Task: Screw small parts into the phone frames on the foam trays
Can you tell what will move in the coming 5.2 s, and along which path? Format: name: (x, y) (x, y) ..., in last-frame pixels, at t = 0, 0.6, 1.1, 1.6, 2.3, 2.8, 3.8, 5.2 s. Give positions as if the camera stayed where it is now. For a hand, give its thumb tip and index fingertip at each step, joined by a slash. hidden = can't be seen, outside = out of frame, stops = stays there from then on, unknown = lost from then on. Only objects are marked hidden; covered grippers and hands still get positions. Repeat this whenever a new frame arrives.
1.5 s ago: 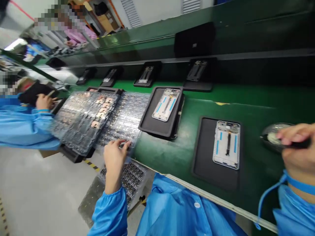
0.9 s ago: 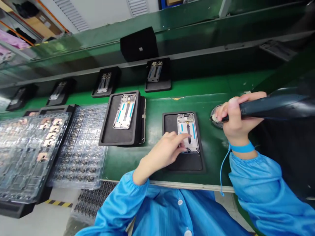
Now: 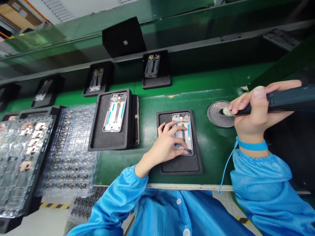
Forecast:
dark electric screwdriver: (281, 102) (281, 102) (278, 102) (292, 97) (280, 94) (257, 114) (225, 132) (265, 114)
black foam tray with phone frame: (156, 69) (156, 69) (156, 69) (156, 69) (156, 69) (156, 69) (156, 69) (188, 67)
small black circuit part: (188, 151) (188, 151) (188, 152) (191, 141) (191, 141) (191, 141) (191, 141) hidden
left hand: (185, 152)/(185, 150) (183, 150)/(184, 151) (184, 152)/(184, 150) (187, 146)/(182, 127) (188, 138)/(187, 123) (190, 138)/(190, 124) (199, 158)/(192, 127) (176, 88)/(179, 81)
right hand: (254, 94)/(262, 95) (246, 96)/(256, 96) (244, 95)/(254, 95) (256, 88)/(261, 94) (244, 90)/(253, 96) (227, 114)/(233, 115) (189, 137)/(199, 134) (230, 107)/(238, 110)

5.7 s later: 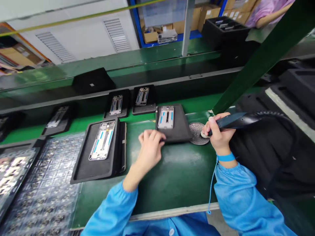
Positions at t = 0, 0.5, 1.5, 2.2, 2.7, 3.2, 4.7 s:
dark electric screwdriver: (229, 122) (226, 123) (180, 135) (178, 144) hidden hidden (215, 136)
black foam tray with phone frame: (172, 123) (173, 169) (173, 175) stops
left hand: (158, 142)/(165, 140) (165, 156)/(170, 150) (170, 156)/(173, 153) (195, 216)/(183, 173) (103, 186)/(112, 188) (76, 139)/(69, 141) (171, 187)/(168, 186)
right hand: (208, 117)/(215, 121) (204, 120)/(214, 122) (162, 139)/(173, 138) (158, 149)/(167, 147) unknown

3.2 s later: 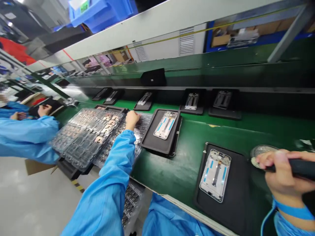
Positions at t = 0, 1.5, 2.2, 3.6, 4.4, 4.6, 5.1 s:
dark electric screwdriver: hidden outside outside (297, 171) (271, 179) (270, 180) (313, 183)
black foam tray with phone frame: (222, 184) (222, 184) (222, 184) (222, 184) (222, 184) (222, 184) (226, 161)
small black circuit part: hidden (220, 190) (222, 180) (225, 173) stops
left hand: (143, 113)/(139, 113) (211, 192)/(208, 189) (216, 180)/(213, 172) (223, 176)/(225, 167) (226, 175)/(228, 167) (229, 182)/(229, 166) (227, 200)/(224, 171)

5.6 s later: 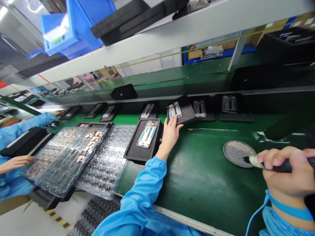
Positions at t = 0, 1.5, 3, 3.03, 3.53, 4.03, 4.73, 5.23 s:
dark electric screwdriver: (288, 165) (298, 159) (277, 143) (275, 143) (228, 139) (224, 140) (219, 145) (232, 148)
black foam tray with phone frame: (202, 108) (198, 175) (204, 185) stops
left hand: (177, 126)/(177, 117) (190, 176)/(195, 171) (199, 162)/(202, 157) (199, 162)/(202, 157) (202, 162)/(205, 157) (202, 162)/(205, 157) (200, 166)/(205, 159) (115, 147)/(121, 145)
right hand: (285, 154)/(303, 157) (270, 147)/(287, 151) (248, 135)/(263, 141) (248, 135)/(264, 141) (205, 137)/(216, 140) (203, 139)/(214, 141) (193, 145)/(208, 143) unknown

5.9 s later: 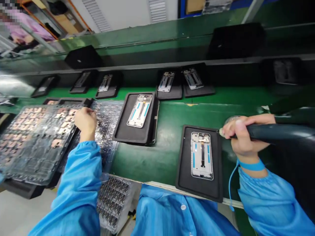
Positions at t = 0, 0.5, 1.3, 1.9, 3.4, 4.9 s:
dark electric screwdriver: (273, 132) (274, 128) (280, 126) (307, 123) (263, 143) (307, 153)
black foam tray with phone frame: (200, 162) (200, 162) (200, 162) (200, 162) (200, 162) (193, 135)
small black circuit part: (94, 113) (206, 173) (206, 174) (205, 175) (207, 153) (207, 153)
left hand: (100, 104)/(91, 114) (200, 171)/(205, 173) (205, 171)/(215, 165) (199, 173)/(199, 152) (197, 151)/(204, 138) (184, 161)/(196, 151)
right hand: (232, 123)/(244, 125) (236, 118)/(243, 121) (234, 115)/(239, 119) (260, 110)/(269, 116) (236, 144)/(240, 144) outside/(292, 155)

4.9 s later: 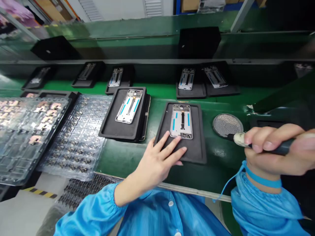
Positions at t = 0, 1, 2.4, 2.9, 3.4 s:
dark electric screwdriver: (281, 146) (300, 124) (282, 116) (276, 118) (222, 116)
black foam tray with phone frame: (181, 131) (159, 74) stops
black foam tray with phone frame: (190, 82) (201, 79) (188, 154) stops
left hand: (173, 157)/(185, 147) (185, 95)/(189, 95) (185, 137)/(186, 130) (183, 135)/(187, 131) (186, 136)/(190, 133)
right hand: (295, 135)/(269, 149) (266, 110)/(267, 117) (253, 106)/(259, 113) (244, 108)/(252, 114) (195, 114)/(208, 117)

